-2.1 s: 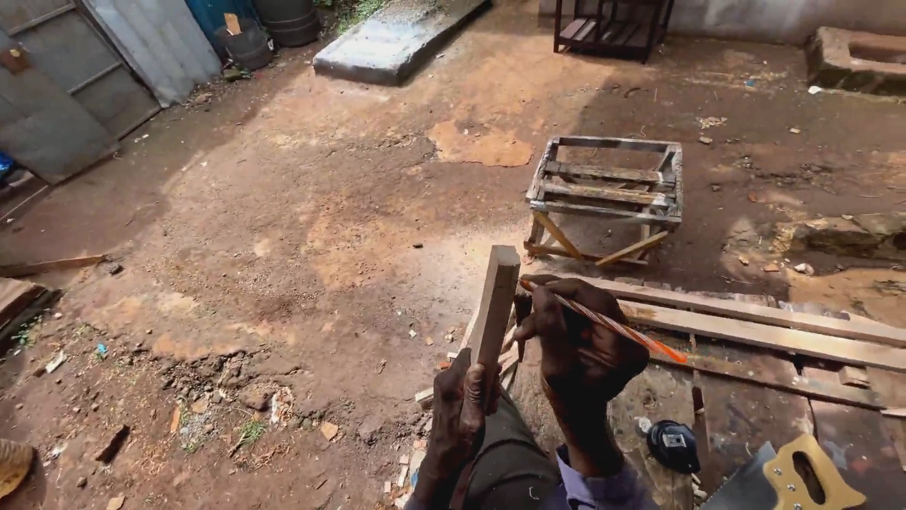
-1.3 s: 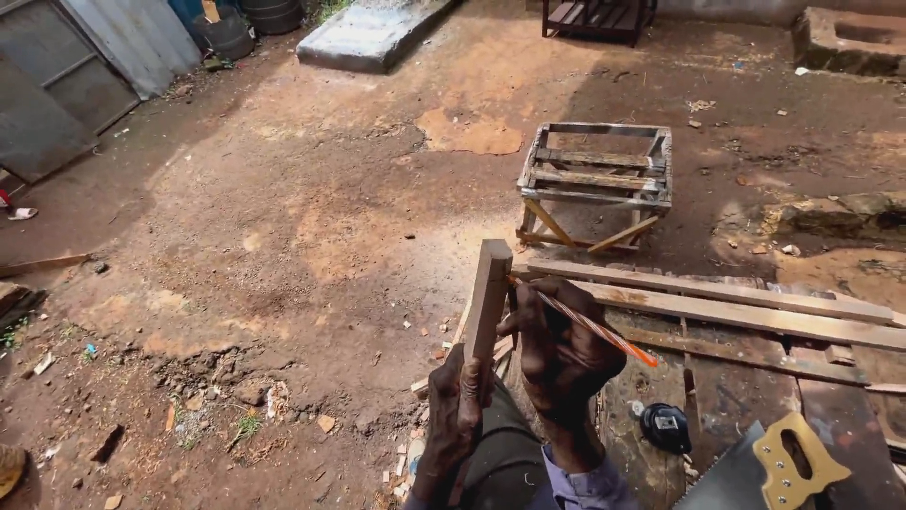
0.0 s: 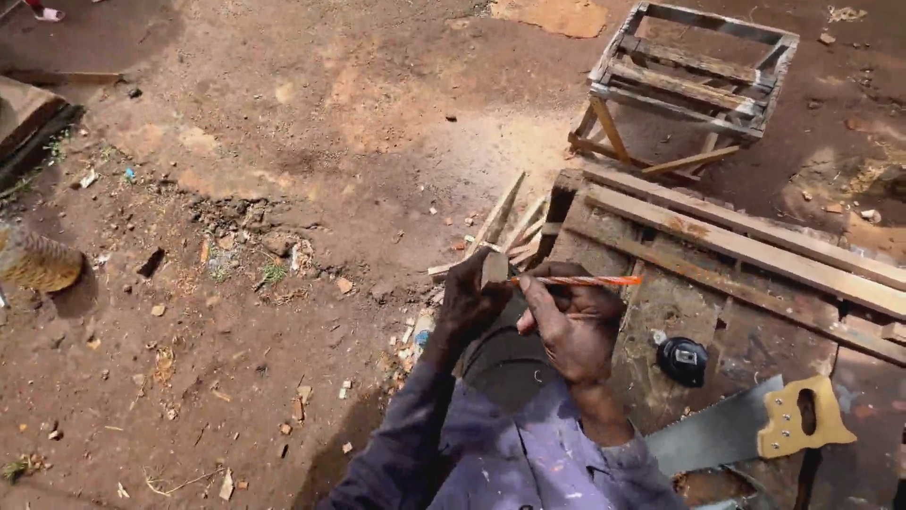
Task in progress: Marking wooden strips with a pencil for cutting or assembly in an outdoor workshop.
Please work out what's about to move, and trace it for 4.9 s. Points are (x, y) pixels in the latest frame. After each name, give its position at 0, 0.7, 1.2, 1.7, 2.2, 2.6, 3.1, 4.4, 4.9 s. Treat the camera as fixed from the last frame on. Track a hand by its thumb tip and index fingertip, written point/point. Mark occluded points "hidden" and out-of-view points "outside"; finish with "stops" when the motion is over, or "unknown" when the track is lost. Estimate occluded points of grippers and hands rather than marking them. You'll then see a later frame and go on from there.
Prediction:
orange striped pencil: (573, 280) (576, 283) (571, 296) (573, 293) (610, 273) (601, 283) (611, 316) (567, 372) (573, 380)
pale wooden strip: (493, 276) (501, 289) (499, 288) (500, 291) (481, 313) (476, 316) (496, 317) (476, 259) (455, 259)
left hand: (506, 288)/(506, 255) (512, 298)/(521, 267) (511, 295)/(518, 271) (513, 301)/(521, 270) (531, 328)/(532, 301) (552, 344)/(541, 303) (508, 303)/(529, 320) (485, 272)/(495, 289) (462, 269)/(473, 283)
right hand: (524, 279)/(527, 279) (528, 276)/(532, 275) (520, 288)/(524, 285) (526, 284)/(530, 282) (555, 269)/(551, 272) (557, 295)/(556, 293) (569, 315)/(572, 310) (524, 376)/(524, 371) (524, 381)/(526, 374)

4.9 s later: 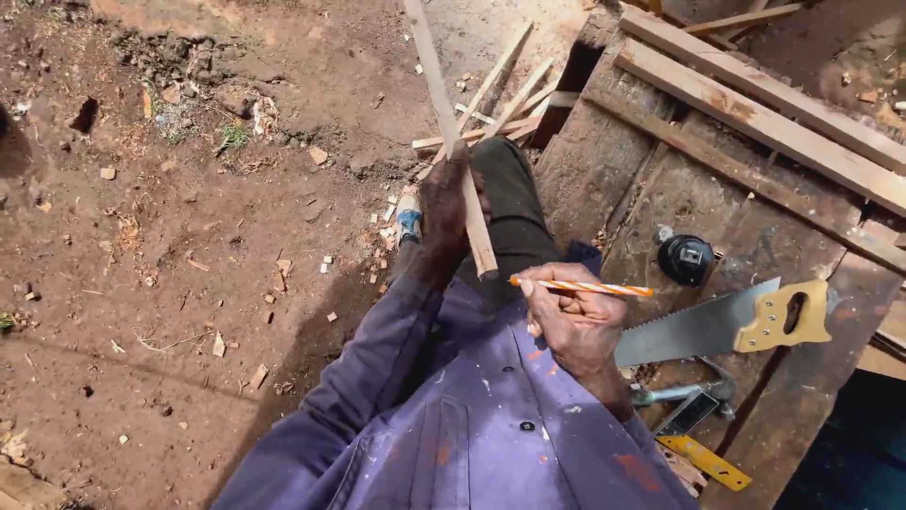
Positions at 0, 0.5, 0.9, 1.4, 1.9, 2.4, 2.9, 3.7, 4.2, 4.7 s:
orange striped pencil: (583, 286) (558, 278) (549, 287) (554, 277) (585, 253) (588, 220) (697, 148) (776, 115) (777, 110) (710, 133)
pale wooden strip: (450, 130) (436, 136) (433, 139) (439, 151) (419, 18) outside (488, 133) (542, 101) (540, 96) (534, 93)
left hand: (459, 145)/(470, 163) (453, 155)/(463, 174) (447, 152)/(458, 173) (453, 157)/(463, 181) (452, 133)/(456, 148) (408, 80)/(415, 104) (495, 141)/(497, 166) (559, 138)/(533, 154) (552, 136)/(527, 153) (545, 132)/(526, 152)
right hand: (526, 284)/(529, 277) (505, 271)/(508, 264) (506, 279)/(509, 273) (502, 267)/(502, 260) (539, 254)/(538, 252) (537, 218)/(537, 218) (614, 124)/(627, 116) (713, 46)/(714, 37) (708, 42)/(712, 34) (655, 58)/(660, 44)

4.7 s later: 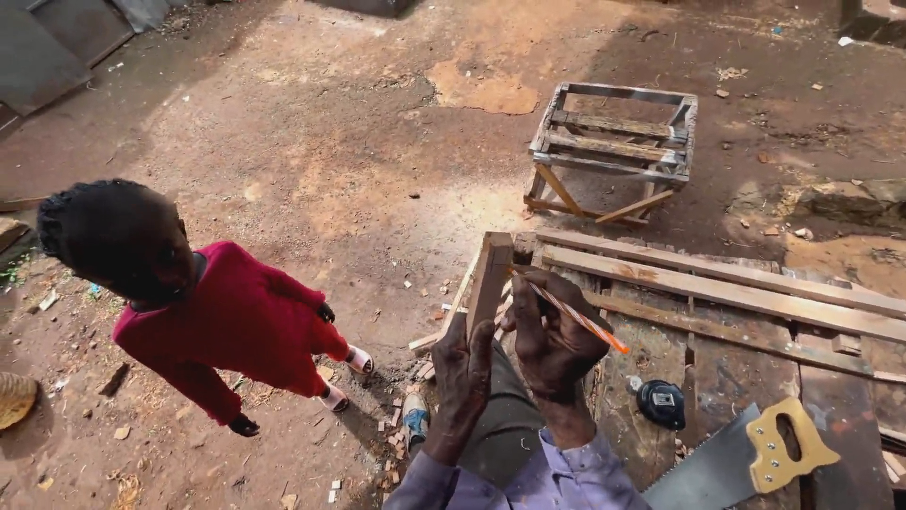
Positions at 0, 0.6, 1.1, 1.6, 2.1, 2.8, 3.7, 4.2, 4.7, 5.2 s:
orange striped pencil: (569, 312) (623, 274) (542, 347) (539, 349) (540, 353) (570, 342) (591, 341) (611, 365) (681, 409) (672, 408)
pale wooden strip: (484, 295) (494, 314) (465, 339) (468, 346) (472, 353) (411, 359) (500, 289) stops
wooden strip with brown stain: (729, 296) (729, 296) (729, 296) (729, 296) (729, 296) (729, 296) (729, 296) (729, 296) (869, 205) (838, 270)
left hand: (488, 324)/(483, 339) (516, 342)/(484, 347) (466, 346)/(469, 327) (470, 352)/(476, 325) (472, 357)/(481, 333) (428, 350)/(419, 339) (478, 350)/(475, 364) (559, 245)/(553, 244) (605, 314)/(589, 292) (573, 387)/(547, 381)
right hand: (521, 279)/(522, 272) (550, 247)/(557, 242) (491, 348)/(497, 343) (494, 348)/(499, 345) (496, 348)/(499, 344) (533, 344)/(537, 342) (563, 344)/(560, 348) (583, 357)/(575, 365) (647, 392)/(640, 403) (631, 397)/(626, 404)

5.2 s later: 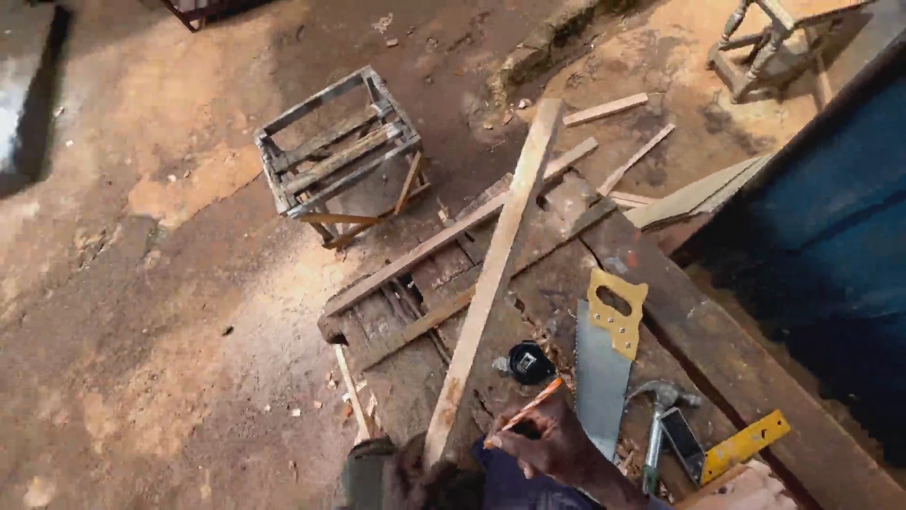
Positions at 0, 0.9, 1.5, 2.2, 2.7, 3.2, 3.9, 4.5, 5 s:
orange striped pencil: (527, 409) outside outside outside outside outside outside outside (447, 476)
wooden strip with brown stain: (493, 280) (191, 411) (189, 433) (262, 482) (260, 485) (256, 482) outside outside outside
left hand: (457, 451)/(436, 463) outside/(341, 467) outside/(336, 477) outside outside outside outside outside outside
right hand: (493, 437)/(495, 444) outside outside outside outside outside outside outside outside

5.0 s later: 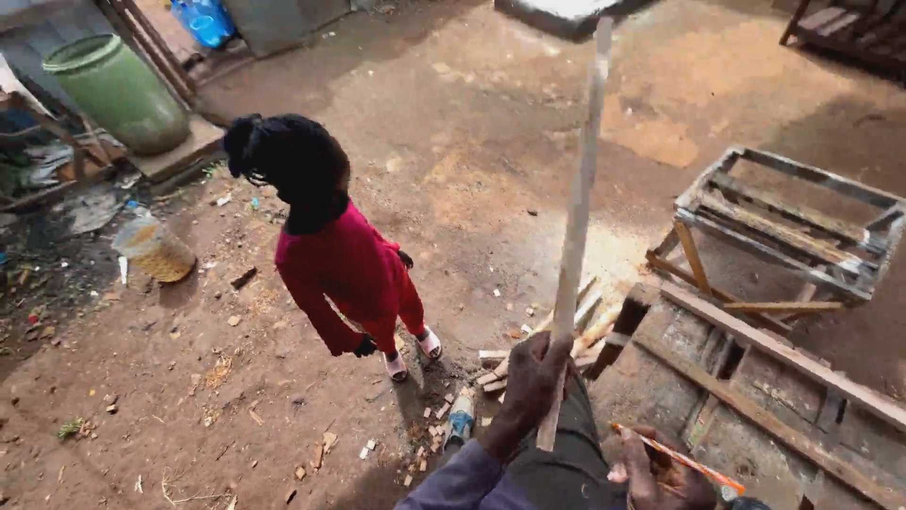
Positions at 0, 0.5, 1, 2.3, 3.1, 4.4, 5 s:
orange striped pencil: (678, 458) (657, 417) (733, 356) (671, 365) (623, 386) (645, 401) (669, 409)
wooden strip with brown stain: (578, 234) (588, 258) (557, 310) (573, 325) (537, 365) (555, 389) (547, 380)
left hand: (570, 335)/(570, 369) (556, 342)/(531, 341) (549, 338)/(552, 361) (566, 361)/(561, 375) (562, 372)/(543, 362) (573, 393)/(583, 366) (568, 397)/(558, 372)
right hand: (625, 426)/(615, 427) (624, 394)/(616, 396) (662, 323)/(661, 322) (625, 323)/(628, 317) (568, 373)/(573, 370) (591, 379)/(597, 377) (611, 384)/(620, 383)

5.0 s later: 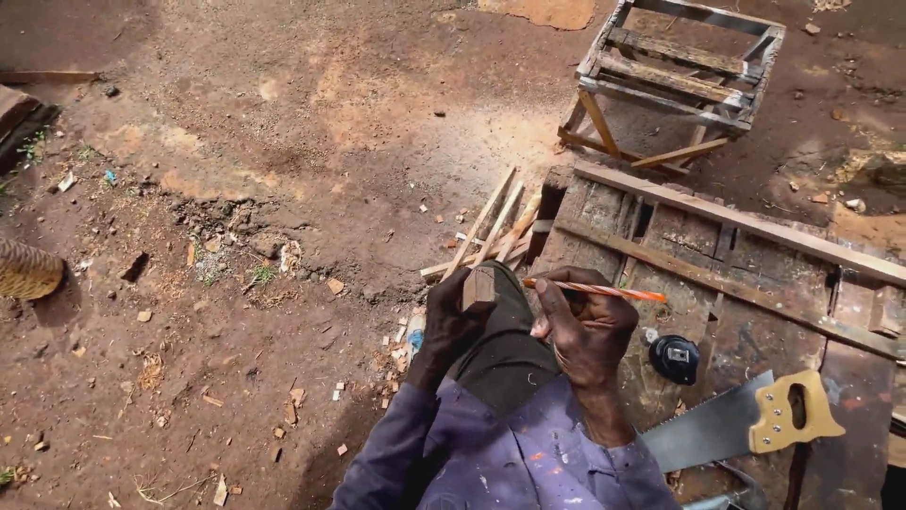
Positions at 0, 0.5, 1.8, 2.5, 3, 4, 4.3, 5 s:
orange striped pencil: (595, 289) (526, 288) (552, 342) (538, 338) (530, 327) (530, 361) (530, 369) (530, 358)
wooden strip with brown stain: (478, 289) (522, 346) (452, 236) (439, 232) (434, 234) (423, 262) (415, 265) (411, 267)
left hand: (502, 299)/(488, 279) (520, 354)/(524, 328) (470, 284)/(478, 304) (461, 287)/(470, 270) (456, 287)/(464, 271) (439, 282)/(454, 280) (432, 283)/(445, 284) (425, 282)/(438, 288)
right hand: (538, 280)/(546, 276) (490, 325)/(496, 315) (510, 357)/(514, 351) (496, 353)/(497, 346) (491, 346)/(492, 339) (484, 352)/(488, 347) (483, 359)/(486, 356) (492, 363)/(492, 359)

